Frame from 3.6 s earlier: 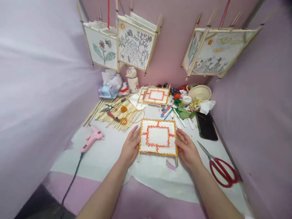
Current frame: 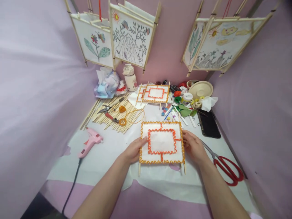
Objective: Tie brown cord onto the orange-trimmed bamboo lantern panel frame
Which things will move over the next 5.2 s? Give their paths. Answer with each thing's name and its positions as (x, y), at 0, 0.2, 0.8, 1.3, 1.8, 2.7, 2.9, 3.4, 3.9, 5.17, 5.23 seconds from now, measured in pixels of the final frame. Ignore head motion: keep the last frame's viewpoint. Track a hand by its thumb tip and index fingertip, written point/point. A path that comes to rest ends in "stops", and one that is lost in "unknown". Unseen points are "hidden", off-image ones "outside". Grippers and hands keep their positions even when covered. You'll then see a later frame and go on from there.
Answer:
orange-trimmed bamboo lantern panel: (162, 142) (162, 140) (163, 142) (161, 140) (161, 140) (161, 139) (161, 139) (164, 141) (164, 140) (152, 104) (150, 101)
left hand: (148, 138)/(156, 139) (145, 133)/(151, 133) (143, 132)/(144, 132) (143, 131)/(143, 130) (143, 132)/(144, 132) (141, 132)/(142, 129) (142, 132)/(142, 129) (146, 134)/(146, 131) (146, 134)/(147, 131) (139, 112)/(141, 110) (138, 107)/(139, 105)
right hand: (184, 132)/(179, 130) (181, 135)/(179, 132) (182, 136)/(180, 133) (180, 135)/(179, 131) (178, 135)/(178, 132) (182, 135)/(180, 131) (182, 136)/(179, 131) (182, 136)/(181, 132) (182, 136)/(182, 128) (188, 133)/(185, 129) (188, 133)/(184, 129)

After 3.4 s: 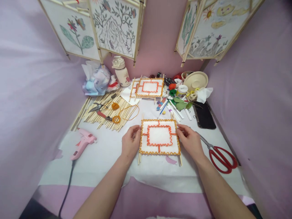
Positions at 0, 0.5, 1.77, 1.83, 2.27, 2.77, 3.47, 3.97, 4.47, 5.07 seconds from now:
orange-trimmed bamboo lantern panel: hidden hidden (159, 138) (159, 138) (159, 138) (160, 138) (166, 141) (165, 142) (164, 143) (163, 147)
orange-trimmed bamboo lantern panel: (159, 136) (159, 136) (144, 99) (142, 96) (137, 92) (138, 94) stops
left hand: (140, 131)/(140, 127) (140, 131)/(141, 128) (131, 108)/(134, 106) (130, 103)/(131, 101) (126, 92)/(127, 91) (149, 139)/(146, 128) (145, 137)/(139, 127) (143, 137)/(140, 129) (142, 137)/(139, 130) (144, 142)/(145, 136)
right hand: (177, 130)/(176, 126) (177, 130)/(177, 122) (183, 127)/(180, 123) (183, 127)/(179, 123) (182, 127)/(178, 125) (185, 131)/(184, 125) (185, 130)/(186, 125) (183, 131)/(184, 126) (181, 131)/(184, 125) (178, 133)/(179, 134)

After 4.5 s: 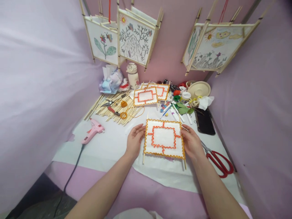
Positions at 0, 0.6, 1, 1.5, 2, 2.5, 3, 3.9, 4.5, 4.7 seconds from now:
left hand: (144, 131)/(143, 125) (146, 135)/(147, 130) (161, 147)/(161, 156) (163, 148)/(162, 157) (162, 148)/(162, 157) (161, 148)/(161, 157) (163, 150)/(161, 158) (146, 131)/(144, 123) (154, 128)/(155, 120) (152, 128)/(153, 120)
right hand: (180, 130)/(184, 126) (177, 131)/(178, 132) (161, 148)/(159, 150) (163, 149)/(161, 149) (162, 149)/(161, 149) (162, 150)/(161, 149) (163, 151)/(162, 150) (196, 126)/(193, 124) (182, 129)/(181, 128) (182, 130)/(180, 128)

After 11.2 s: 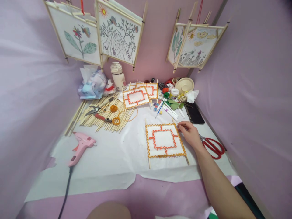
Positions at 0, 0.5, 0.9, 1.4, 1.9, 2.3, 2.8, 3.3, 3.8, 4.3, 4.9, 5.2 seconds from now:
orange-trimmed bamboo lantern panel: (164, 140) (164, 140) (164, 140) (164, 140) (164, 140) (164, 140) (164, 140) (163, 140) (160, 139) (164, 141) (159, 136) (158, 135)
orange-trimmed bamboo lantern panel: (136, 97) (136, 97) (136, 97) (134, 97) (142, 84) (144, 83) (143, 88) stops
right hand: (179, 125)/(178, 125) (180, 125)/(179, 124) (164, 115)/(163, 113) (146, 103)/(148, 103) (151, 89)/(149, 92) (149, 87)/(149, 90) (154, 89)/(156, 93) (180, 125)/(179, 121) (178, 132)/(178, 128) (179, 136)/(176, 130) (177, 137)/(172, 132) (176, 137)/(172, 134)

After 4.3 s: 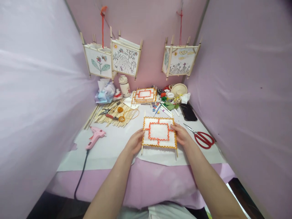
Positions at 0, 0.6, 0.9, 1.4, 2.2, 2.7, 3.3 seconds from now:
orange-trimmed bamboo lantern panel: (159, 132) (155, 128) (153, 127) stops
left hand: (147, 132)/(149, 128) (142, 129)/(147, 126) stops

